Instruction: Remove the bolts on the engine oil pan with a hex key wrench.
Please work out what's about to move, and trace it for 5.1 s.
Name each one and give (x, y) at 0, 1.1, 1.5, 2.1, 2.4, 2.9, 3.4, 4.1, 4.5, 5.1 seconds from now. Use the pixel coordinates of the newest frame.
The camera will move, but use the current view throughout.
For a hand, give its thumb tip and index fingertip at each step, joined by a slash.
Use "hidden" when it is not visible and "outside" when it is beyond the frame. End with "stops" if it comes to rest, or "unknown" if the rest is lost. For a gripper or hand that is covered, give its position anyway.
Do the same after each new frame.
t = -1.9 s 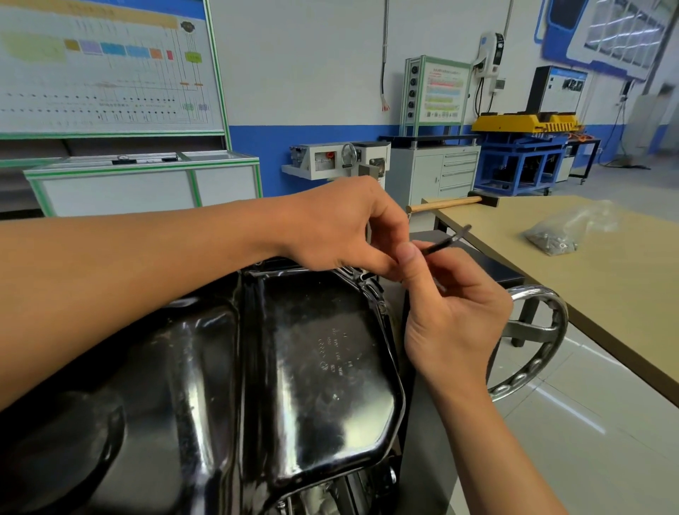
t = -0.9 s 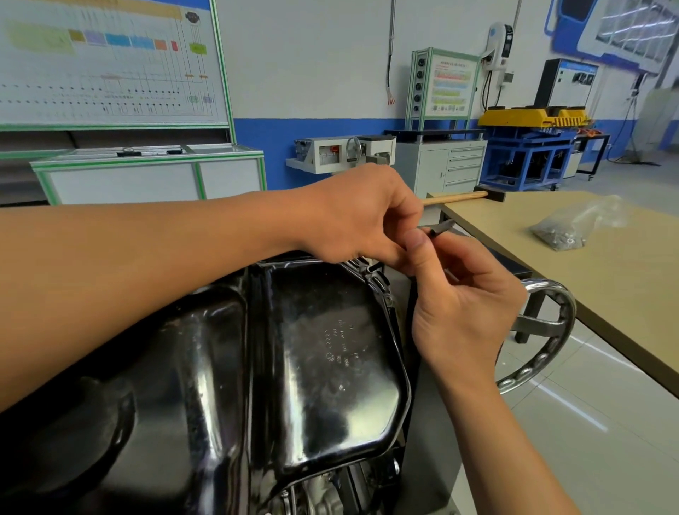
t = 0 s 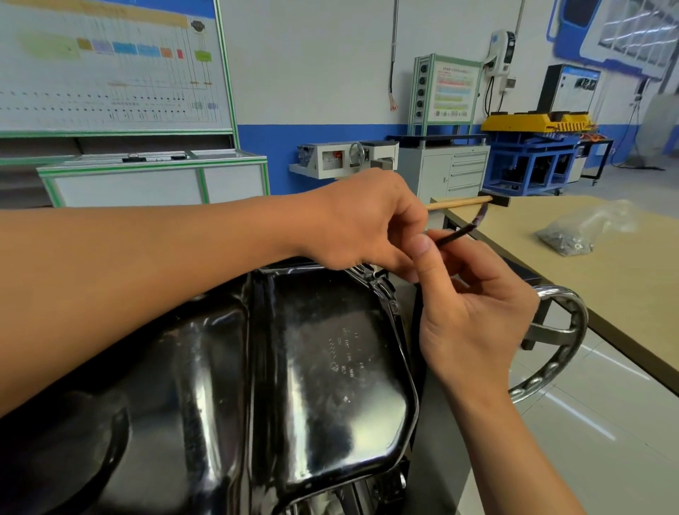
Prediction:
black L-shaped hex key: (443, 241) (436, 235) (427, 241) (431, 253) (429, 245) (432, 245) (454, 249) (440, 251) (443, 247) (451, 262)
left hand: (420, 275)/(402, 263) (425, 277)/(394, 259) (390, 283)/(380, 286) (384, 277)/(383, 285) (383, 275)/(387, 288) (389, 283)/(382, 282) (422, 277)/(417, 269) (420, 283)/(400, 277) (386, 281)/(374, 284) (378, 291)/(389, 296)
right hand: (423, 235)/(422, 229) (418, 237)/(417, 242) (427, 239)/(410, 227) (417, 242)/(425, 255) (421, 244)/(410, 240) (420, 242)/(404, 235) (430, 238)/(423, 236) (417, 246)/(410, 240) (429, 241)/(416, 230) (443, 250)/(432, 249)

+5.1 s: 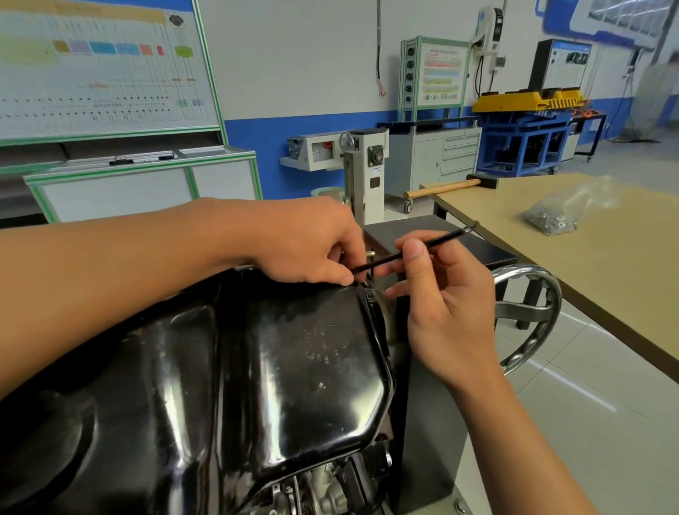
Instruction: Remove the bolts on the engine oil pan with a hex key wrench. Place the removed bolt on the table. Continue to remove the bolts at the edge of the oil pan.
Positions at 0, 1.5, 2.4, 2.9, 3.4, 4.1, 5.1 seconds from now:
black L-shaped hex key: (416, 248) outside (316, 199) (336, 202) (327, 200) (340, 210) (334, 204)
left hand: (353, 280)/(365, 284) outside (294, 237)/(296, 231) (320, 236)/(324, 226) (320, 236)/(317, 228) (324, 234)/(318, 240) (320, 229)/(305, 230)
right hand: (409, 237)/(396, 236) outside (304, 184)/(296, 217) (322, 197)/(317, 225) (310, 203)/(318, 200) (319, 208)/(314, 207) (314, 201)/(315, 220)

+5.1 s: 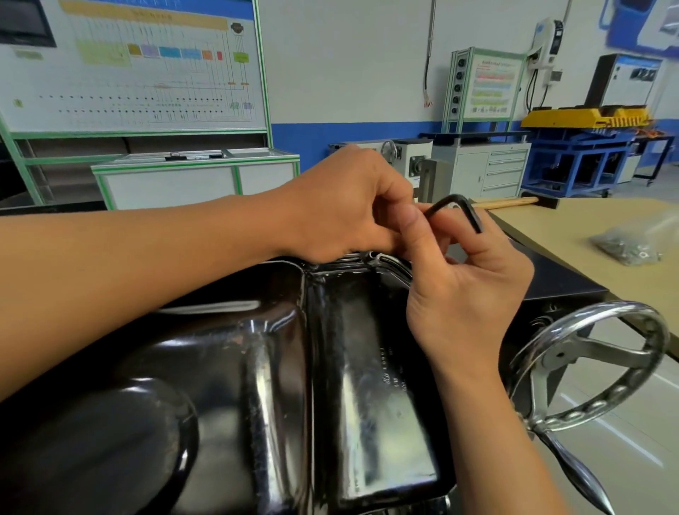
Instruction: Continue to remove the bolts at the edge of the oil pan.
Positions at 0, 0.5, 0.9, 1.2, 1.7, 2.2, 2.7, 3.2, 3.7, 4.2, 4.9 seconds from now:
black L-shaped hex key: (428, 214) (432, 218) (422, 207) (430, 207) (438, 208) (430, 204) (429, 216) (434, 206) (439, 210) (438, 214) (444, 219)
left hand: (402, 241)/(392, 241) (409, 240)/(393, 242) (408, 241)/(415, 251) (408, 243)/(421, 248) (420, 240)/(436, 246) (412, 232)/(425, 231) (413, 239)/(448, 220) (418, 239)/(423, 239) (412, 240)/(421, 241) (389, 270)/(386, 254) (377, 262)/(371, 263)
right hand: (405, 210)/(407, 231) (406, 212)/(413, 237) (402, 207)/(406, 187) (415, 213)/(400, 218) (432, 206)/(417, 194) (426, 211)/(416, 196) (432, 205)/(413, 200) (436, 205)/(418, 188) (431, 204)/(412, 203) (437, 202)/(425, 198) (457, 208)/(435, 203)

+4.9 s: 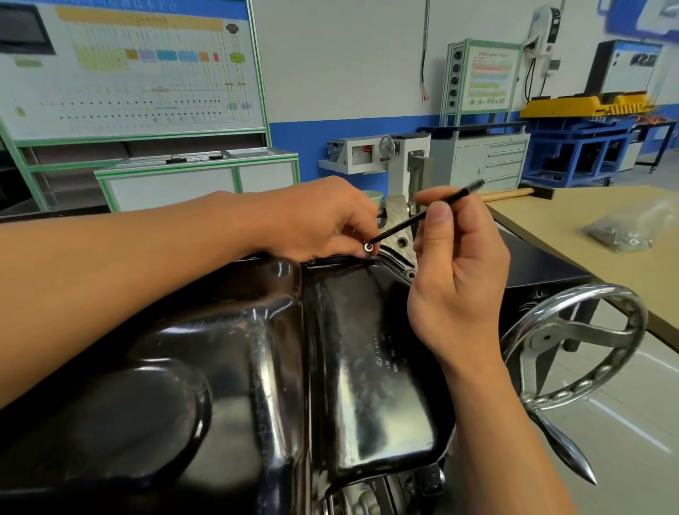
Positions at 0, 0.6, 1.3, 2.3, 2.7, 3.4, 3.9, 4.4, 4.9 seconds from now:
black L-shaped hex key: (426, 213) (418, 222) (455, 245) outside outside outside outside (348, 150) (339, 197)
small silver socket-head bolt: (368, 247) (369, 246) hidden outside outside outside hidden hidden hidden
left hand: (369, 255)/(364, 257) (374, 256)/(372, 247) (390, 246)/(363, 236) outside outside outside outside (344, 175)/(364, 176) (326, 228)/(341, 225)
right hand: (438, 203)/(418, 199) (426, 217)/(408, 222) (467, 235)/(446, 235) outside outside outside outside (340, 125)/(339, 165) (321, 202)/(319, 217)

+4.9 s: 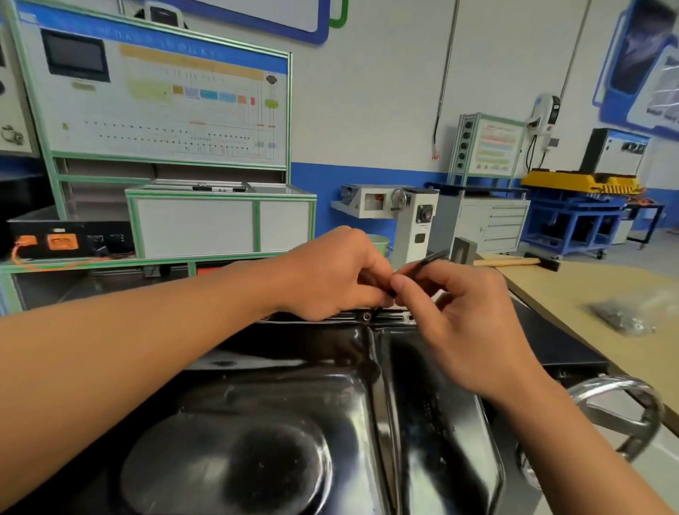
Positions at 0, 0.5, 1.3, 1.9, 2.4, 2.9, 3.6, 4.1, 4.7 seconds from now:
black L-shaped hex key: (408, 276) (401, 272) (400, 270) (391, 283) (400, 276) (390, 277) (392, 271) (394, 274) (394, 276)
left hand: (392, 300)/(406, 299) (384, 302)/(392, 305) (389, 303)/(404, 301) (393, 305)/(392, 318) (402, 305)/(387, 307) (392, 297)/(376, 311) (390, 299)/(401, 300) (390, 301)/(393, 303) (391, 307)/(399, 304)
right hand: (395, 279)/(391, 292) (385, 280)/(382, 295) (388, 269)/(396, 293) (402, 281)/(366, 277) (417, 236)/(402, 239) (384, 263)/(392, 250) (391, 272)/(382, 259) (386, 277)/(389, 276) (386, 279)/(386, 277)

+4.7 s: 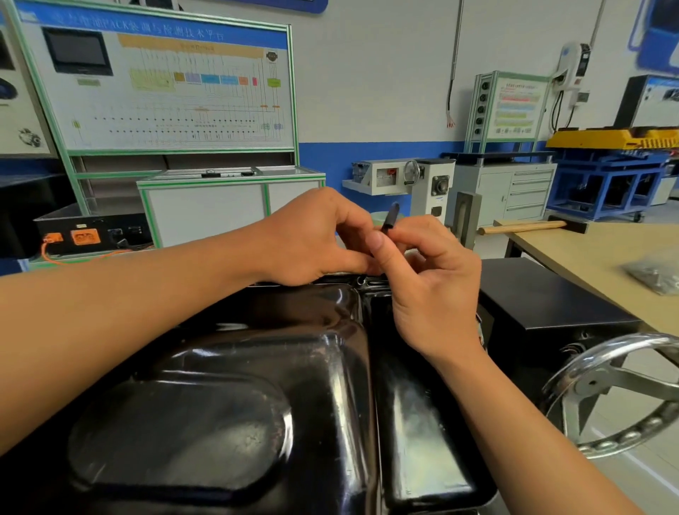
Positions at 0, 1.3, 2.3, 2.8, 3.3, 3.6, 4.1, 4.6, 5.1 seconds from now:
left hand: (382, 268)/(387, 263) (382, 259)/(399, 256) (385, 262)/(401, 252) (381, 258)/(398, 251) (388, 264)/(384, 264) (379, 262)/(380, 263) (383, 259)/(386, 263) (374, 260)/(377, 261) (384, 262)/(397, 262)
right hand: (373, 237)/(373, 235) (377, 232)/(364, 233) (388, 226)/(376, 222) (376, 228)/(365, 241) (368, 236)/(370, 235) (377, 229)/(370, 221) (379, 225)/(371, 216) (387, 220)/(373, 213) (383, 224)/(369, 217)

